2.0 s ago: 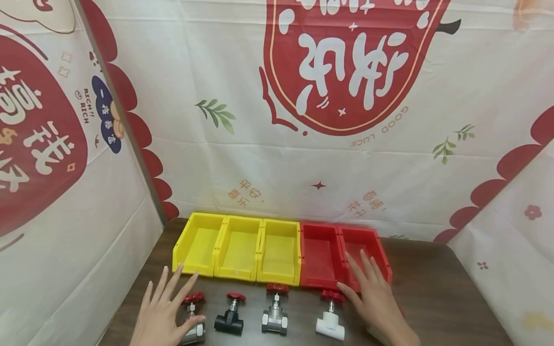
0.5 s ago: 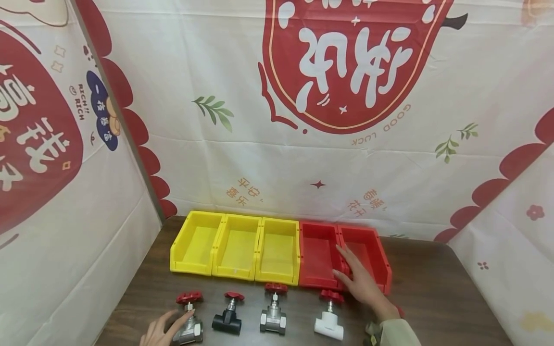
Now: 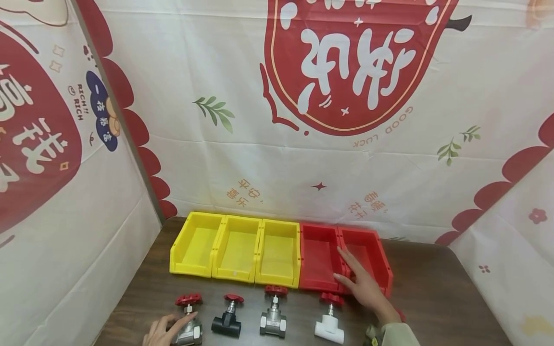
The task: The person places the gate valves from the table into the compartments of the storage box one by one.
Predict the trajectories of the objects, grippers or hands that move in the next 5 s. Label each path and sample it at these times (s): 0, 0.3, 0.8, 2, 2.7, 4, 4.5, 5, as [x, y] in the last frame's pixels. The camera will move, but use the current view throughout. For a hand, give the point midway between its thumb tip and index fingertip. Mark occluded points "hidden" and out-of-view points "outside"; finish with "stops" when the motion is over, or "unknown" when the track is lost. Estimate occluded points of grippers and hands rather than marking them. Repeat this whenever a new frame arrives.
silver gate valve with red handwheel: [189, 326] [189, 326] [189, 326] [190, 324] [192, 321] [191, 269] [197, 256] [199, 248]
left hand: [207, 330] [209, 328] [210, 331] [210, 333] [207, 327] [205, 273] [209, 262] [212, 254]

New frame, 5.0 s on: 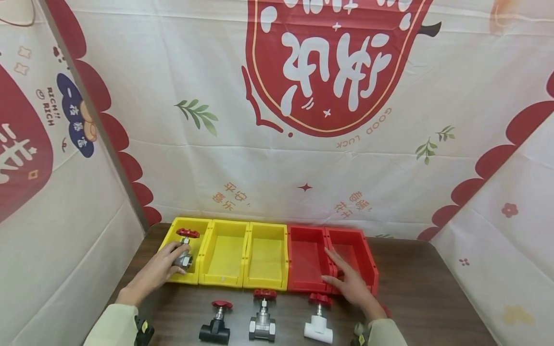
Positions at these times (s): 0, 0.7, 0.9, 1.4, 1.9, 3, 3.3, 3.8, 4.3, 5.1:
left hand: [198, 260] [201, 256] [201, 257] [203, 258] [204, 259] [201, 259] [202, 259] [201, 259] [199, 254] [202, 275]

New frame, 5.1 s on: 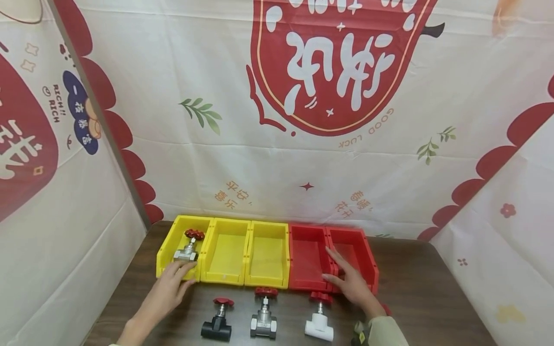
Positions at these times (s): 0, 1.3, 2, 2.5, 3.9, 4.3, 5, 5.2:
left hand: [204, 273] [231, 321] [235, 329] [236, 325] stops

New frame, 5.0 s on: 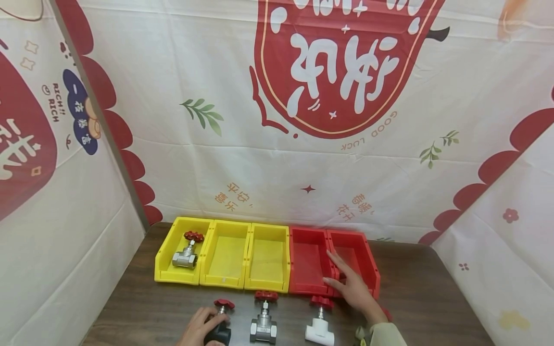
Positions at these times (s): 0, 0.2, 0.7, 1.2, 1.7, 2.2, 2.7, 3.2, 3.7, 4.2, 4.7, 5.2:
black gate valve with red handwheel: [220, 327] [220, 327] [219, 322] [219, 312] [220, 294] [223, 278] [226, 271] [230, 265] [232, 259] stops
left hand: [236, 328] [236, 328] [236, 324] [237, 314] [237, 296] [241, 282] [242, 274] [246, 267] [247, 261] [248, 258] [247, 260] [248, 264]

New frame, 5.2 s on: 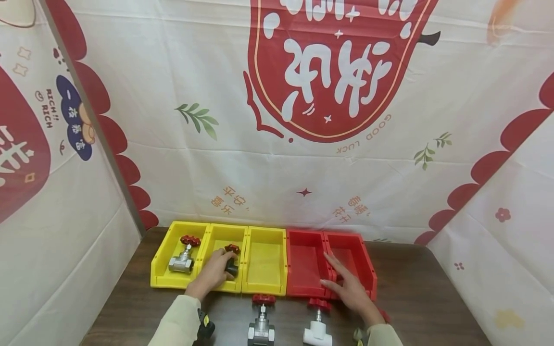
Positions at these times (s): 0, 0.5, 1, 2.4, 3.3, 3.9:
left hand: [245, 267] [244, 268] [243, 267] [242, 265] [259, 302] [272, 322]

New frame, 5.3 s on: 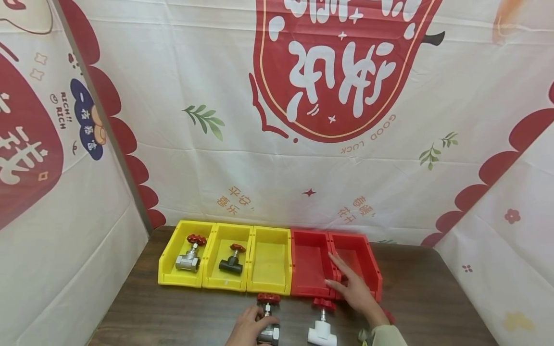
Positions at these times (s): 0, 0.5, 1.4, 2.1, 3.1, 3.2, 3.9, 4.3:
silver gate valve with red handwheel: [268, 325] [268, 325] [268, 324] [268, 322] [272, 301] [273, 296] [272, 274] [274, 266]
left hand: [288, 331] [289, 331] [288, 332] [289, 332] [295, 312] [295, 307] [292, 285] [293, 274]

